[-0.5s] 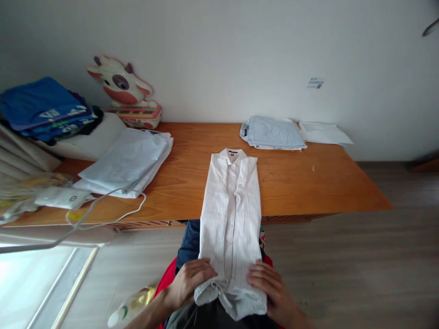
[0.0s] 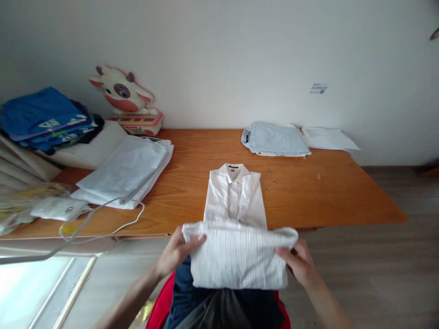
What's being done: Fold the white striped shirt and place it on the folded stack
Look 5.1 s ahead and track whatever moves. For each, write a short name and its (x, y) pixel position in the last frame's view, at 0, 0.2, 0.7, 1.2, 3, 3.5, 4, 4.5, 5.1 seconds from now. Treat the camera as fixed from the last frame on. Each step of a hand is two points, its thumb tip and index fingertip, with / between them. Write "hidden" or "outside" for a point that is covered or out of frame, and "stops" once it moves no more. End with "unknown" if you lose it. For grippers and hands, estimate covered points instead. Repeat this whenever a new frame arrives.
white striped shirt: (237, 233) (233, 201) (234, 197) (234, 200) (266, 186) (265, 184) (239, 206) (235, 209) (234, 206)
left hand: (202, 236)/(206, 232) (216, 175)/(217, 175) (219, 172)/(203, 162) (209, 223)/(200, 208) unknown
right hand: (274, 244)/(270, 243) (256, 178)/(255, 177) (255, 183)/(267, 169) (260, 225)/(264, 218) (304, 232)/(305, 218) (303, 231)/(297, 212) (266, 212)/(266, 195) (262, 200)/(257, 183) (239, 211)/(245, 192)

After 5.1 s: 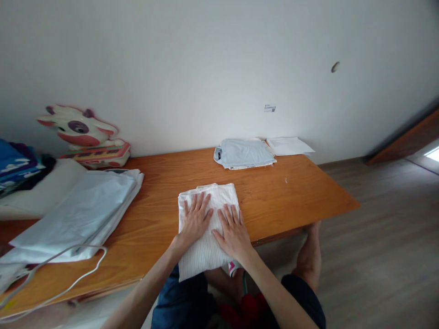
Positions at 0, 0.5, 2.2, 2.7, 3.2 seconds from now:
white striped shirt: (209, 227) (209, 224) (236, 248) (244, 186) (249, 139)
left hand: (210, 210)/(209, 194) (212, 238)/(214, 219) unknown
right hand: (214, 232)/(219, 210) (218, 229)/(219, 211) (263, 271)/(261, 256) unknown

